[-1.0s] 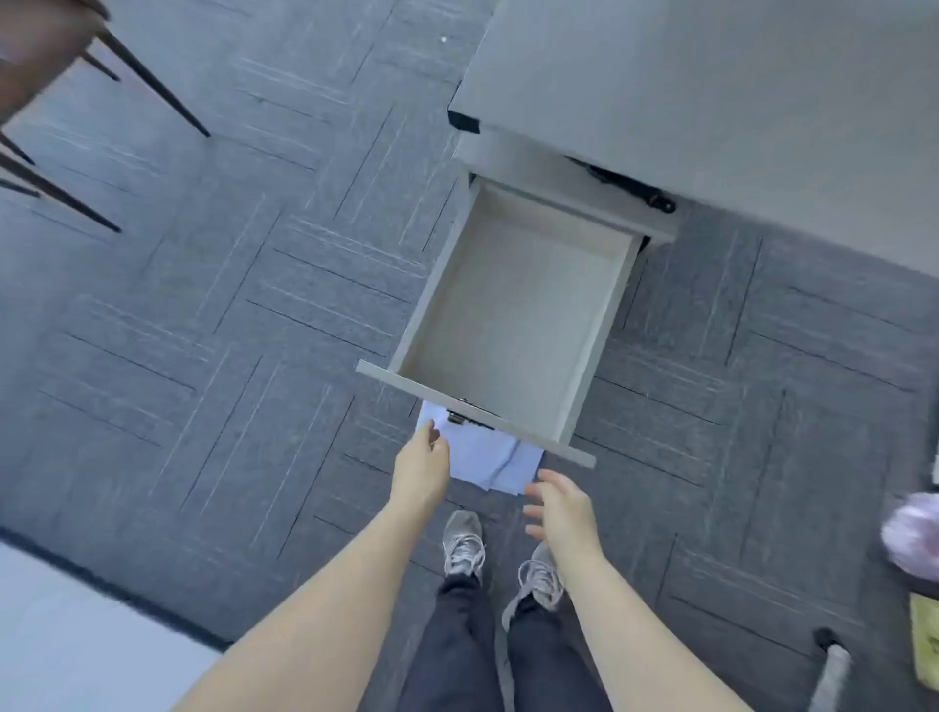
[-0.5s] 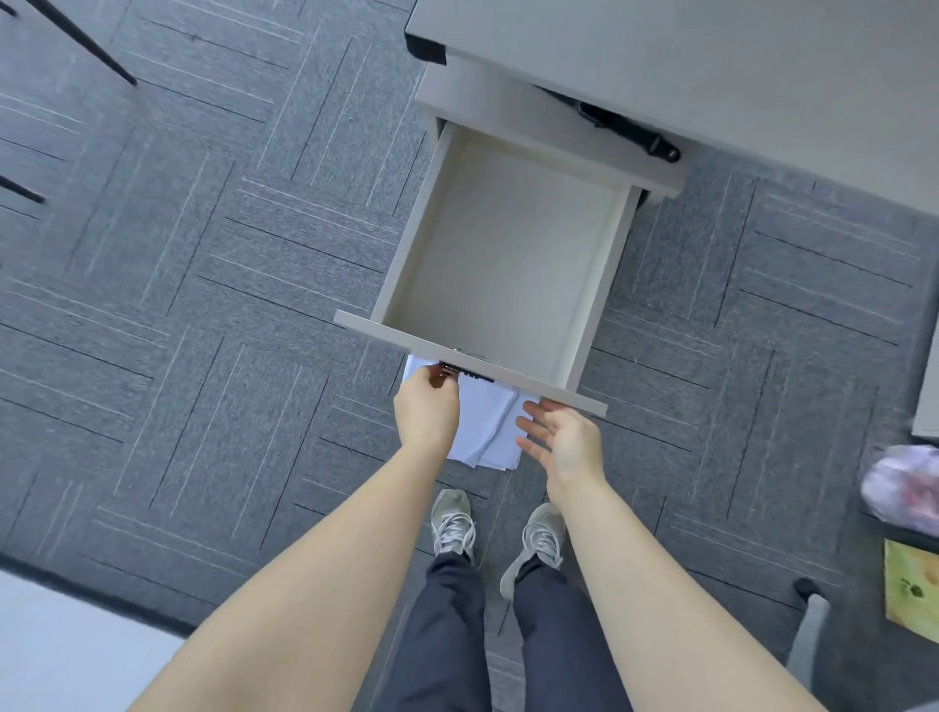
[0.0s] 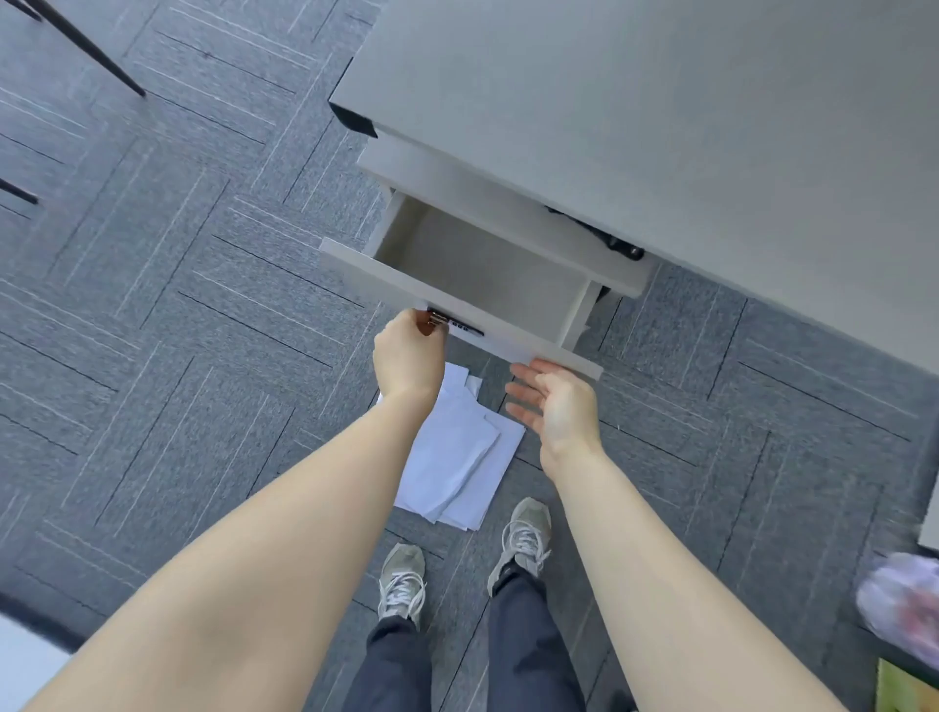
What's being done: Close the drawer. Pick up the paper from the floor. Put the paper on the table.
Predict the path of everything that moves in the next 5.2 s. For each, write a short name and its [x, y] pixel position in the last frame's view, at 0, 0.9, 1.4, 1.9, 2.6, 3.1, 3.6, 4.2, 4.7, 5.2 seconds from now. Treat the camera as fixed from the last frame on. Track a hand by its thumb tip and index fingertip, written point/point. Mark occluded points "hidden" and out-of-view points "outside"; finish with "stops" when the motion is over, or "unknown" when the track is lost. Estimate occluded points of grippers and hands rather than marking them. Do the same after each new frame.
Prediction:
light grey drawer with lock: [462, 313] [497, 255] [511, 268] [511, 268] [511, 268] [511, 268] [511, 268] [511, 268] [511, 268] hidden
stack of white paper sheets: [455, 451] [455, 451] [455, 451] [455, 451] [434, 440] [429, 442] [403, 378] hidden outside outside
left hand: [438, 324]/[436, 329] [474, 248]/[465, 273] [417, 352]/[407, 356] [373, 443]/[371, 449] [408, 438]/[396, 433] [402, 438]/[390, 425] [368, 435]/[369, 420] unknown
right hand: [536, 379]/[530, 361] [567, 303]/[563, 287] [528, 368]/[534, 347] [476, 483]/[484, 478] [453, 442]/[466, 448] [446, 446]/[461, 439] [427, 435]/[428, 435] unknown

